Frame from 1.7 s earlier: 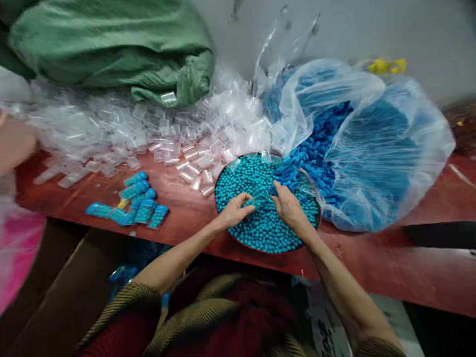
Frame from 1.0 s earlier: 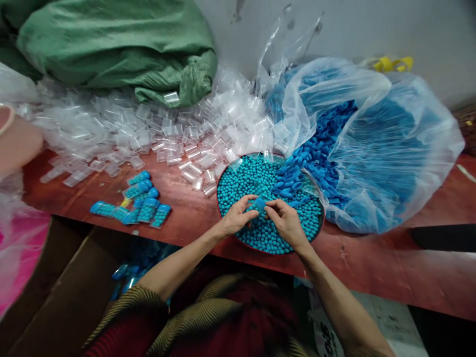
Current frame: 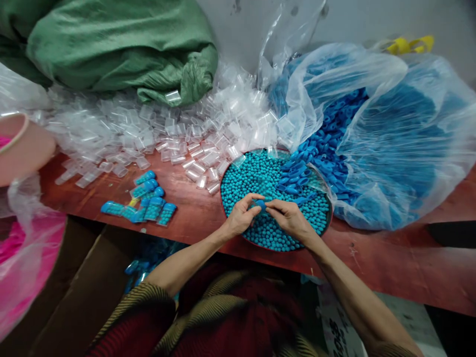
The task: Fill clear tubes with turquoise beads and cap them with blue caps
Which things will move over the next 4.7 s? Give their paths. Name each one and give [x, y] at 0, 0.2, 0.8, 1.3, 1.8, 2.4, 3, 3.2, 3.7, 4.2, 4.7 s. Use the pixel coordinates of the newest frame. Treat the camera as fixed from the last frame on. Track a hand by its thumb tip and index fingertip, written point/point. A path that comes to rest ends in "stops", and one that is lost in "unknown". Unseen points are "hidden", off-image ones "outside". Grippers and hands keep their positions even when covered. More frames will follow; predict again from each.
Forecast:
clear tube with turquoise beads: [257, 207] [254, 205] [260, 207] [263, 215] [251, 213] [183, 213] stops
blue cap: [261, 204] [258, 201] [265, 201] [264, 205] [249, 204] [182, 204] stops
blue cap: hidden hidden hidden hidden hidden hidden [292, 193] [269, 195] [270, 195] [267, 202] [271, 193]
left hand: [262, 208]/[264, 201] [260, 205]/[260, 197] [265, 210]/[260, 201] [267, 214]/[266, 199] [251, 209]/[252, 200] [252, 204]/[252, 197] [266, 203]/[266, 197] [264, 200]/[264, 200] [271, 202]/[268, 191] [268, 205]/[270, 198] [267, 205]/[265, 189]
right hand: [265, 210]/[259, 211] [264, 208]/[258, 205] [260, 216]/[261, 197] [251, 227]/[264, 197] [243, 229]/[250, 197] [282, 194]/[284, 190] [292, 198]/[286, 191] [276, 202]/[271, 191] [274, 198]/[270, 200] [272, 207]/[267, 207] [274, 200]/[271, 188]

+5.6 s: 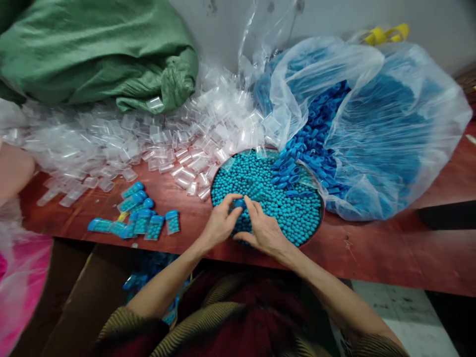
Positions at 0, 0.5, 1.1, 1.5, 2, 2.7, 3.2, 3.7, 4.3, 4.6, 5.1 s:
clear tube with turquoise beads: [242, 215] [181, 219] stops
clear tube with turquoise beads: hidden [257, 192] [259, 195] [259, 198] [260, 199] [261, 206] [256, 206] [257, 206] [256, 219] [250, 218] [216, 217]
blue cap: [239, 203] [183, 207] stops
blue cap: hidden hidden [281, 189] [265, 197] [269, 197] [265, 202] [259, 202] [268, 196] [257, 207] [250, 207] hidden
left hand: [239, 208]/[242, 199] [219, 203]/[220, 198] [262, 200]/[262, 195] [259, 200]/[261, 197] [264, 201]/[265, 191] [265, 212]/[264, 191] [262, 210]/[263, 200] [262, 211]/[260, 194] [259, 211]/[259, 205] [254, 210]/[255, 205] [188, 198]/[186, 193]
right hand: [239, 227]/[244, 199] [290, 195]/[293, 193] [275, 194]/[272, 187] [268, 199]/[264, 194] [267, 204]/[262, 195] [270, 206]/[259, 200] [266, 209]/[256, 205] [267, 202]/[268, 184] [242, 226]/[256, 198] [237, 227]/[250, 198] [295, 178]/[294, 179]

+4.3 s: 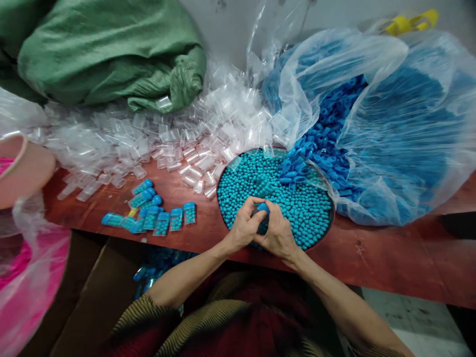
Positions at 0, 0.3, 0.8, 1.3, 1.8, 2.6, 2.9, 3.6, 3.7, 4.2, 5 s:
clear tube with turquoise beads: [262, 219] [256, 218] [222, 216] [190, 214] stops
clear tube with turquoise beads: hidden hidden hidden [265, 188] [263, 191] [258, 191] [262, 192] [262, 203] [262, 200] [265, 210] [246, 217]
blue cap: hidden hidden hidden hidden hidden [272, 189] [269, 189] [270, 200] [268, 202] [266, 198] [246, 205]
left hand: [265, 211]/[265, 205] [259, 211]/[261, 205] [194, 197]/[193, 191] [267, 192]/[265, 186] [265, 192]/[266, 189] [263, 191]/[259, 189] [268, 195]/[266, 183] [265, 205]/[264, 195] [265, 205]/[264, 191] [270, 205]/[268, 194] [253, 209]/[252, 203]
right hand: [247, 226]/[262, 198] [242, 226]/[256, 198] [303, 178]/[302, 179] [282, 193]/[277, 180] [292, 194]/[288, 195] [275, 197]/[268, 186] [272, 192]/[267, 193] [273, 205]/[266, 195] [273, 199]/[270, 181] [253, 217]/[265, 188] [236, 224]/[245, 196]

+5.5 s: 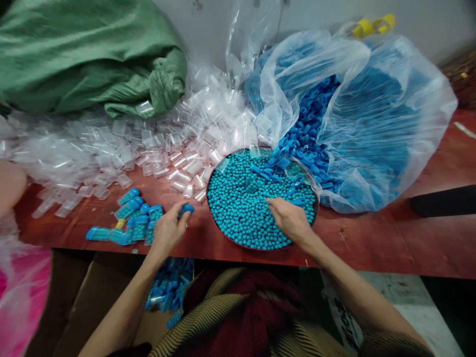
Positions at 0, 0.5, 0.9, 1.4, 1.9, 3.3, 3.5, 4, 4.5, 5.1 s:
clear tube with turquoise beads: [184, 212] [173, 202] [173, 202] [173, 202] [173, 202] [173, 202] [173, 202] [173, 202] [173, 202] hidden
clear tube with turquoise beads: hidden hidden [253, 188] [255, 188] [254, 192] [251, 199] [253, 201] [253, 210] [202, 212] [171, 204]
blue cap: [187, 208] [175, 194] [175, 194] [175, 194] [175, 194] [175, 194] [175, 194] [175, 194] [175, 194] hidden
blue cap: hidden [288, 205] [281, 199] [260, 184] [259, 187] [252, 193] [254, 194] [251, 200] [205, 207] [171, 198]
left hand: [190, 211]/[188, 202] [252, 189]/[250, 184] [257, 190]/[255, 183] [254, 190]/[257, 186] [255, 194]/[257, 187] [256, 201]/[254, 186] [258, 204]/[255, 190] [254, 203]/[253, 197] [205, 211]/[206, 200] [179, 209]/[175, 198]
right hand: [269, 208]/[264, 201] [288, 196]/[300, 200] [280, 207]/[277, 197] [265, 188]/[256, 180] [263, 190]/[255, 183] [244, 222]/[250, 186] [247, 219]/[253, 188] [243, 219]/[250, 192] [249, 220]/[249, 195] [256, 214]/[251, 204]

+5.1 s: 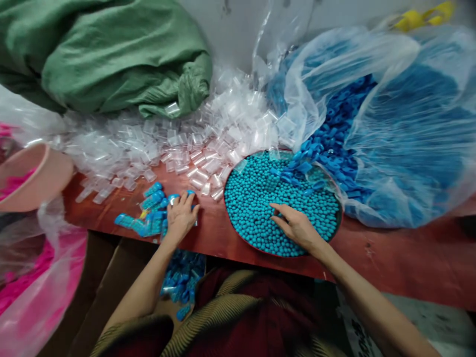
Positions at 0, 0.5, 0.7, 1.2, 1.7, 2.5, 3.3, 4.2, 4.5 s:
clear tube with turquoise beads: hidden hidden [267, 184] [274, 185] [277, 190] [279, 189] [280, 195] [278, 205] [275, 201]
blue cap: hidden hidden hidden hidden [289, 192] [285, 188] [285, 188] [286, 206] [279, 197]
left hand: [197, 205]/[194, 194] [229, 193]/[230, 190] [266, 186]/[265, 179] [277, 191]/[272, 182] [277, 197]/[276, 188] [281, 194]/[277, 196] [286, 197]/[287, 191] [283, 210]/[278, 195] [281, 208]/[277, 187]
right hand: [273, 217]/[268, 207] [279, 184]/[275, 177] [275, 185]/[272, 177] [309, 181]/[318, 182] [298, 195]/[295, 192] [288, 189]/[281, 190] [289, 191]/[282, 189] [292, 199]/[288, 183] [268, 221]/[276, 187]

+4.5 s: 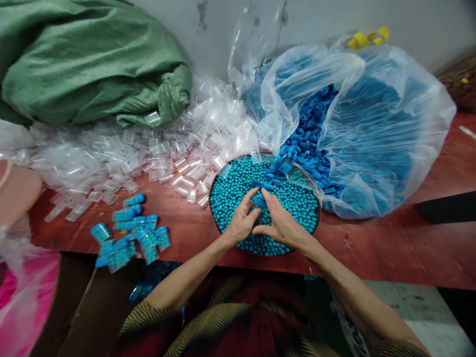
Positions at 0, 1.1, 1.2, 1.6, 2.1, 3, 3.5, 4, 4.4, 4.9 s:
clear tube with turquoise beads: [258, 203] [260, 215] [260, 214] [253, 215] [196, 216] [154, 219] stops
blue cap: [261, 199] [261, 205] [260, 204] [252, 207] [201, 211] [157, 211] stops
handful of empty clear tubes: hidden hidden hidden [193, 186] [193, 186] [192, 187] [204, 167] [227, 165] [242, 157] [248, 172]
left hand: [264, 210]/[259, 190] [263, 210]/[262, 201] [263, 209]/[261, 201] [259, 212]/[259, 201] [200, 217]/[201, 205] [182, 186]/[174, 177] [190, 168]/[188, 167] [223, 151]/[217, 144] [246, 164]/[252, 156] [210, 204]/[208, 181]
right hand: [253, 223]/[257, 189] [249, 221]/[257, 197] [249, 221]/[258, 197] [247, 226]/[253, 192] [245, 218]/[240, 201] [220, 183]/[213, 168] [233, 183]/[227, 175] [242, 185]/[236, 177] [252, 182]/[246, 173] [233, 194]/[228, 182]

